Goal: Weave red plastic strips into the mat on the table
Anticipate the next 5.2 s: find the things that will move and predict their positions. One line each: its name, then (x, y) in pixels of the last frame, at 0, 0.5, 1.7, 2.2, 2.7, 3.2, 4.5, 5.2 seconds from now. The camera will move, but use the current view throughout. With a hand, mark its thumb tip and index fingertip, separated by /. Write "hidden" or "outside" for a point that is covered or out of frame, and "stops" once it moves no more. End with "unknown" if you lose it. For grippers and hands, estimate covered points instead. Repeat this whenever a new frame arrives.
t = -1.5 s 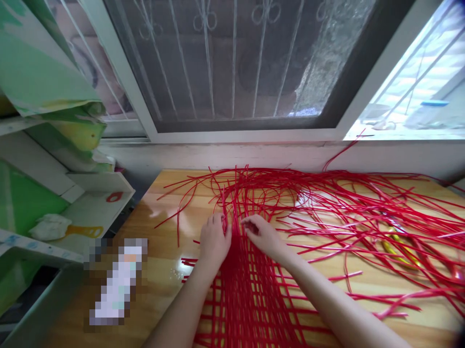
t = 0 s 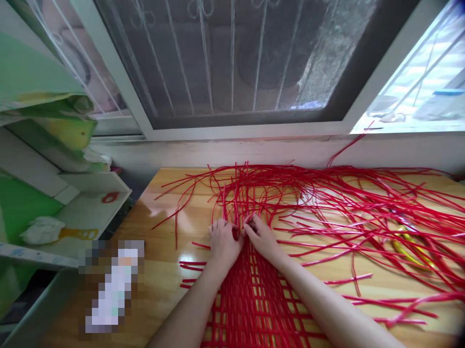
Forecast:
left hand: (242, 232)/(237, 229) (235, 236)/(241, 232) (229, 233)/(232, 229) (235, 231)/(234, 228) (231, 236)/(238, 235) (225, 223)/(221, 218) (232, 231)/(231, 234) (231, 234)/(231, 243)
right hand: (244, 224)/(245, 227) (244, 232)/(241, 234) (240, 228)/(243, 238) (243, 225)/(244, 233) (241, 233)/(240, 236) (243, 237)/(237, 233) (236, 231)/(233, 232) (238, 231)/(239, 238)

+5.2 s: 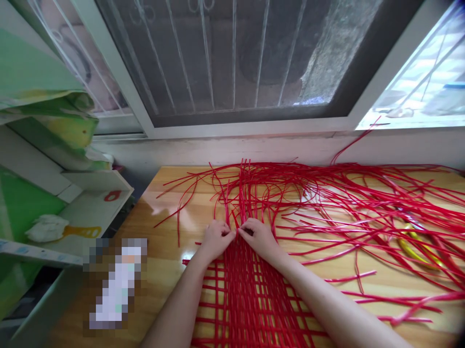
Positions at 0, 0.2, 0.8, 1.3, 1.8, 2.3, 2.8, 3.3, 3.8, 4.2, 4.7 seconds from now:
red plastic strip: (273, 228) (273, 228) (273, 228) (271, 228) (270, 228) (269, 229) (269, 228) (268, 228) (266, 229) (266, 230) (262, 231)
left hand: (234, 232)/(233, 241) (237, 234)/(232, 243) (236, 238)/(234, 229) (235, 235)/(231, 226) (229, 233)/(225, 233) (226, 234)/(227, 231) (231, 234)/(226, 228) (230, 239)/(228, 236) (221, 239)/(229, 226) (216, 236)/(217, 235) (216, 220)/(218, 226)
right hand: (240, 229)/(241, 236) (243, 229)/(248, 239) (240, 230)/(244, 239) (239, 231)/(242, 242) (238, 234)/(234, 227) (237, 231)/(236, 237) (237, 232)/(235, 237) (233, 232)/(233, 237) (234, 241)/(239, 245) (236, 242)/(232, 232) (226, 237)/(227, 239)

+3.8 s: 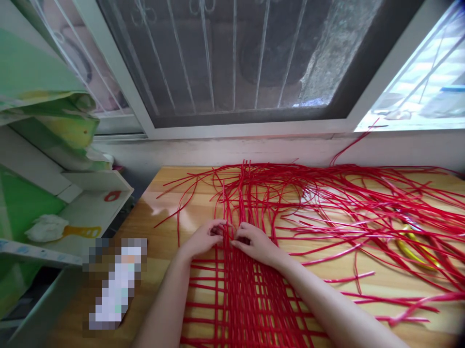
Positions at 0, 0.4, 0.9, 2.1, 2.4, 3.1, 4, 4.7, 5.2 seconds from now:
red plastic strip: (266, 229) (266, 231) (262, 232) (262, 232) (262, 232) (260, 233) (259, 229) stops
left hand: (221, 239)/(229, 226) (216, 236)/(217, 235) (216, 221)/(218, 226) (221, 242)/(220, 236) (221, 238)/(219, 234) (217, 234)/(215, 231) (218, 228)/(219, 233) (211, 222)/(216, 228) (213, 239)/(217, 226)
right hand: (234, 241)/(239, 246) (236, 242)/(232, 233) (226, 237)/(226, 240) (231, 238)/(233, 243) (229, 242)/(230, 244) (233, 243)/(225, 240) (238, 238)/(225, 231) (239, 228)/(231, 226) (234, 231)/(227, 229)

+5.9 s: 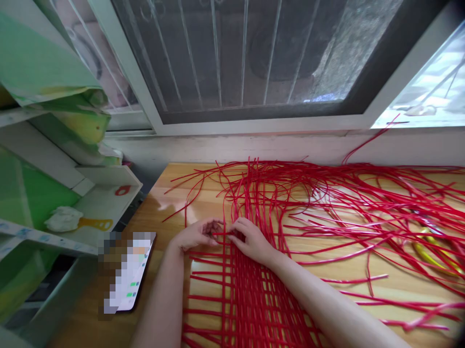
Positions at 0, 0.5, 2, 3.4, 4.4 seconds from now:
left hand: (217, 247)/(225, 223) (217, 245)/(226, 224) (218, 246)/(226, 225) (216, 244)/(224, 225) (218, 230)/(223, 224)
right hand: (232, 236)/(229, 235) (238, 234)/(231, 233) (308, 237)/(302, 229) (305, 244)/(295, 235) (295, 256)/(283, 247)

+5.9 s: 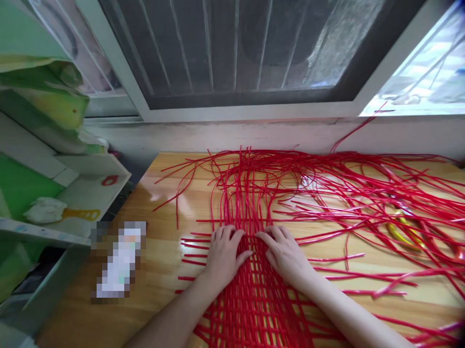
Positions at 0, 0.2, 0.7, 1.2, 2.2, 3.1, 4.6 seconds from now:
left hand: (251, 251)/(246, 234) (252, 252)/(246, 235) (251, 250)/(244, 236) (248, 247)/(244, 236) (242, 242)/(234, 220) (243, 244)/(235, 229) (237, 240)/(226, 228)
right hand: (271, 247)/(256, 235) (271, 247)/(256, 237) (270, 245)/(256, 237) (270, 244)/(256, 237) (276, 230)/(266, 220) (276, 234)/(268, 231) (262, 247)/(254, 227)

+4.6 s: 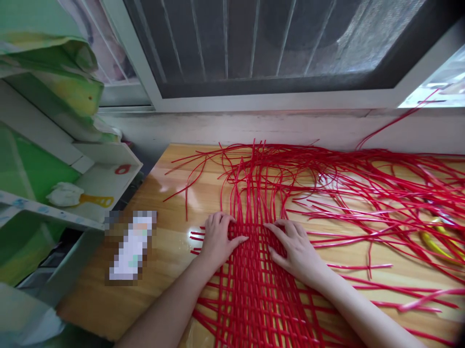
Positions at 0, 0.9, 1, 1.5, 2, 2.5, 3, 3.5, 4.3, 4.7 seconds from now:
left hand: (247, 237)/(236, 224) (249, 237)/(245, 223) (249, 237)/(245, 223) (249, 237)/(245, 223) (250, 237)/(245, 224) (250, 237)/(245, 224) (249, 237)/(244, 221) (224, 228)/(232, 212) (218, 227)/(223, 219) (218, 226)/(223, 219)
right hand: (273, 246)/(265, 225) (274, 246)/(267, 233) (274, 246)/(268, 233) (274, 246)/(268, 234) (274, 246)/(269, 234) (274, 246)/(269, 234) (282, 240)/(275, 231) (308, 234)/(297, 225) (306, 232)/(301, 230) (311, 228)/(304, 226)

